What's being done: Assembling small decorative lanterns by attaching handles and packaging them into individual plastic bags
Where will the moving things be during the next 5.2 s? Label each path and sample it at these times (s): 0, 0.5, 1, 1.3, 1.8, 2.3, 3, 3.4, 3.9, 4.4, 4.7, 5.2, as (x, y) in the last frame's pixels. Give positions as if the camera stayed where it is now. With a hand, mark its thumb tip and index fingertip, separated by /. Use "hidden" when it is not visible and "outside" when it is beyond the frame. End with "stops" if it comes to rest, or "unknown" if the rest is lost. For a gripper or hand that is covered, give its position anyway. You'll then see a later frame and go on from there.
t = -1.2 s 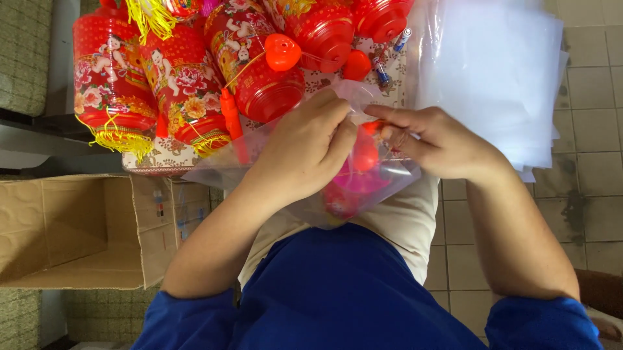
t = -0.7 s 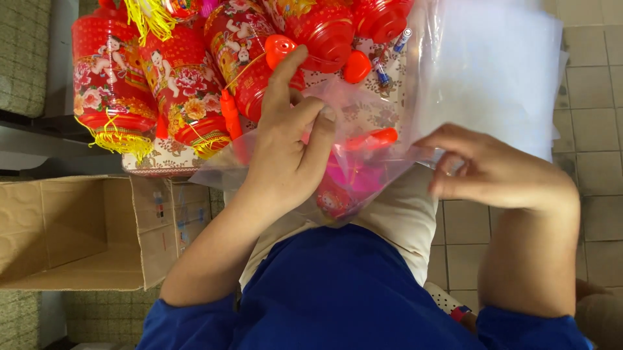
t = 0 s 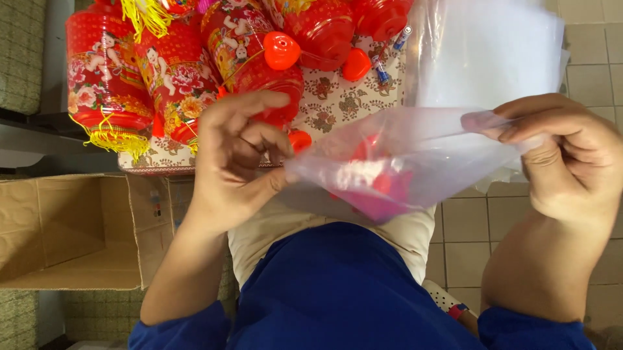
clear plastic bag: (404, 160) (395, 184) (357, 202) (346, 187) (338, 164) (342, 136) (365, 131) (364, 116) (362, 118) (371, 163) (334, 171) (323, 188)
small red lantern with pink tassel and handle: (375, 185) (378, 201) (337, 202) (318, 197) (333, 195) (335, 193) (337, 197) (336, 212) (353, 193) (350, 187) (310, 197) (320, 217)
left hand: (297, 170)/(267, 116) (298, 187)/(302, 184) (271, 184)/(270, 185) (254, 175)/(247, 179) (219, 164)/(144, 105) (244, 167)/(229, 158) (289, 179)/(298, 181) (262, 165)/(270, 181) (274, 179)/(232, 129) (250, 174)/(271, 164) (246, 174)/(267, 162) (175, 154)/(210, 172)
right hand: (528, 133)/(507, 139) (524, 182)/(497, 180) (379, 225)/(392, 151) (357, 208)/(366, 169) (413, 157)/(417, 154) (441, 161)/(448, 152) (440, 172)/(434, 148) (440, 174)/(430, 175) (456, 176)/(540, 119) (474, 203)/(499, 132) (463, 231)/(474, 111) (409, 166)/(401, 164)

